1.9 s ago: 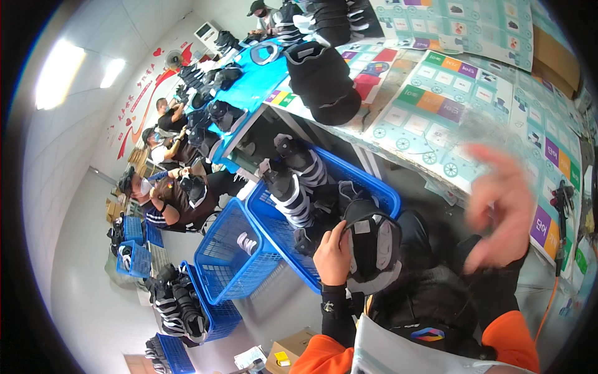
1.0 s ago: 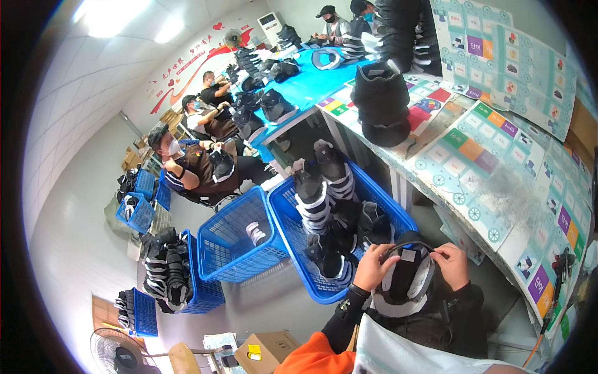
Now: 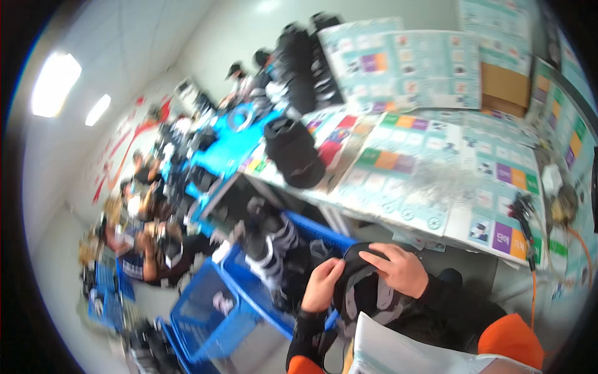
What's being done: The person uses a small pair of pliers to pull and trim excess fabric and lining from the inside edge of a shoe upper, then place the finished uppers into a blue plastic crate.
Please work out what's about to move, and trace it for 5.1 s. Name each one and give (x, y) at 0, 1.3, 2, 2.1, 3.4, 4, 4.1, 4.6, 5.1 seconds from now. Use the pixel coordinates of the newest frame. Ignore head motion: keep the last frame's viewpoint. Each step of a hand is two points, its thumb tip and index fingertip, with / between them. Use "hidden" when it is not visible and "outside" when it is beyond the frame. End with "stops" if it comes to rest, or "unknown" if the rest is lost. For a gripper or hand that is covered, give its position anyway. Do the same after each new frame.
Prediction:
black shoe upper with grey lining: (369, 283) (467, 173) (446, 157) (446, 156) (457, 167) (459, 168) (463, 172) (462, 168) (456, 165)
red-handled tool with hoses: (522, 213) (522, 213) (515, 195) (512, 195) (507, 208) (500, 220) (514, 214) (495, 220) (507, 202)
left hand: (337, 263)/(345, 264) (426, 159)/(429, 149) (431, 129)/(432, 131) (434, 131)/(434, 133) (447, 138)/(447, 139) (448, 142)/(449, 144) (449, 143)/(450, 144) (450, 137)/(452, 136) (443, 140)/(447, 135)
right hand: (376, 273)/(364, 254) (470, 228)/(465, 237) (512, 208)/(513, 210) (512, 213)/(512, 214) (506, 224)/(501, 214) (501, 231)/(500, 226) (509, 228)/(507, 223) (496, 236)/(494, 233) (503, 218)/(502, 213)

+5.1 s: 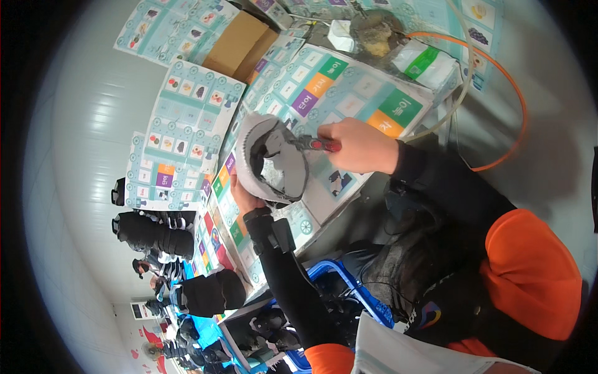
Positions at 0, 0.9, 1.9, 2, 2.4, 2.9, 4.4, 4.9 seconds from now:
black shoe upper with grey lining: (271, 161) (277, 178) (271, 187) (279, 179) (285, 177) (281, 183) stops
red-handled tool with hoses: (316, 144) (324, 153) (305, 155) (312, 145) (309, 145) (307, 146) (322, 154) (333, 181)
left hand: (239, 168)/(238, 159) (246, 173)/(247, 166) (235, 171)/(243, 172) (239, 170)/(246, 173) (241, 174)/(246, 173) stops
right hand: (332, 156)/(328, 153) (344, 163)/(330, 158) (332, 159)/(326, 158) (331, 151)/(327, 149) (325, 148)/(322, 148) (328, 150)/(320, 147) (341, 167)/(336, 164) (353, 180)/(349, 179)

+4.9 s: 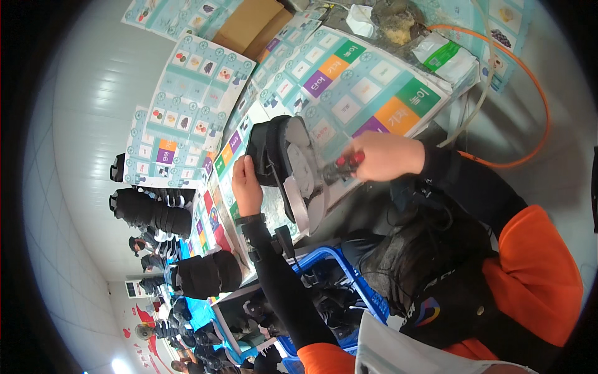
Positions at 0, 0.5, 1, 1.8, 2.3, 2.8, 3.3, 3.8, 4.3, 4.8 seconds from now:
black shoe upper with grey lining: (286, 170) (292, 161) (268, 163) (268, 140) (267, 139) (239, 124) (264, 140) (265, 122) (273, 127) (271, 128)
red-handled tool with hoses: (343, 166) (374, 124) (387, 115) (333, 135) (337, 127) (334, 127) (372, 115) (351, 113) stops
left hand: (249, 157)/(251, 159) (281, 168)/(275, 164) (235, 179)/(226, 181) (288, 116)/(278, 112) (287, 120)/(278, 116) (248, 135)/(240, 114) (255, 145)/(240, 141) (289, 126)/(273, 109) (298, 112)/(284, 105) (297, 111)/(283, 108)
right hand: (363, 167)/(358, 166) (383, 145)/(375, 128) (393, 139)/(384, 132) (353, 140)/(350, 139) (353, 136)/(352, 136) (354, 138)/(344, 134) (381, 132)/(377, 123) (360, 127)/(356, 115) (361, 124)/(357, 118) (364, 123)/(356, 113)

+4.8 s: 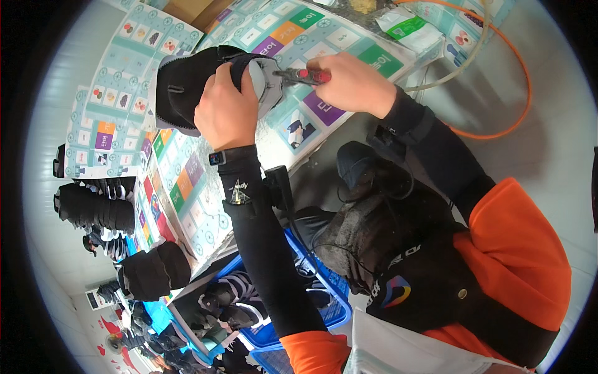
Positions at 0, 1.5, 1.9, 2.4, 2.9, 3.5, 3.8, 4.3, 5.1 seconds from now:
black shoe upper with grey lining: (215, 89) (217, 122) (217, 123) (218, 123) (218, 123) (218, 124) (218, 124) (206, 130) (226, 132)
red-handled tool with hoses: (305, 76) (303, 104) (305, 99) (305, 105) (307, 112) (307, 113) (306, 117) (307, 97) (289, 81)
left hand: (246, 69)/(230, 66) (242, 137)/(232, 129) stops
right hand: (320, 83)/(311, 74) (323, 115)/(308, 105) (319, 114)/(313, 108) (321, 124)/(317, 120) (324, 128)/(322, 124) (324, 129)/(320, 125) (324, 130)/(320, 125) (322, 110)/(314, 100) (336, 122)/(316, 83)

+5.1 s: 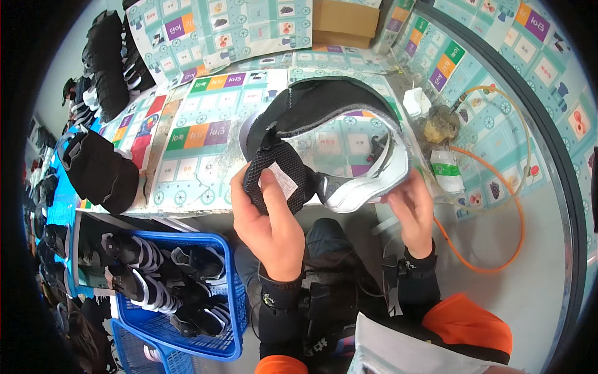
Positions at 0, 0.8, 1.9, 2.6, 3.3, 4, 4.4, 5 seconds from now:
black shoe upper with grey lining: (322, 140) (302, 150) (252, 116) (295, 129) (286, 129) (289, 132) stops
red-handled tool with hoses: (379, 150) (379, 150) (379, 147) (386, 165) (365, 185) (380, 186) (384, 185) (402, 183)
left hand: (264, 174)/(262, 162) (256, 189)/(250, 176) (193, 130)/(201, 121) (298, 135)/(277, 93) (283, 118)/(267, 98) (284, 119)/(269, 100) (284, 119)/(270, 99) (265, 99)/(271, 91)
right hand: (387, 200)/(393, 166) (359, 202)/(377, 153) (378, 169)/(392, 152) (381, 178)/(379, 171) (360, 200)/(361, 193) (370, 198)/(368, 189) (369, 201)/(369, 193) (387, 197)/(386, 184)

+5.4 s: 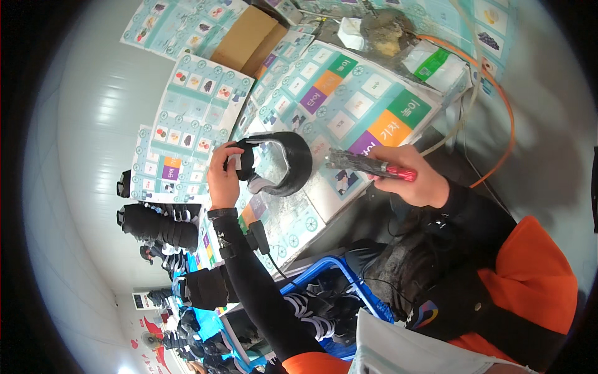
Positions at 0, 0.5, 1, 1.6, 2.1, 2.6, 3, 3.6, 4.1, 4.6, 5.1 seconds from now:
black shoe upper with grey lining: (275, 164) (278, 168) (252, 160) (270, 166) (271, 166) (243, 187) (128, 307) hidden hidden hidden hidden
red-handled tool with hoses: (371, 165) (369, 184) (368, 163) (355, 170) (362, 167) (383, 108) (342, 88) (342, 96) hidden hidden hidden
black shoe upper with grey lining: (199, 289) (199, 289) (199, 289) (199, 289) (199, 289) (199, 289) (199, 289) (199, 289) (197, 296) (161, 299) (306, 319)
left hand: (230, 162)/(237, 151) (241, 168)/(247, 157) (217, 161)/(223, 158) (236, 170)/(243, 170) (239, 168)/(242, 166) (242, 187)/(238, 176) (165, 338)/(173, 327) (231, 307)/(234, 309) (198, 289)/(180, 298) (175, 296)/(167, 299) (295, 335)/(280, 336)
right hand: (379, 183)/(374, 174) (378, 191)/(374, 182) (374, 182)/(368, 171) (366, 190)/(362, 180) (373, 183)/(370, 175) (393, 117)/(382, 100) (349, 78)/(334, 60) (352, 144)/(342, 141) (356, 142)/(350, 141) (356, 139)/(351, 141) (323, 301)/(285, 303)

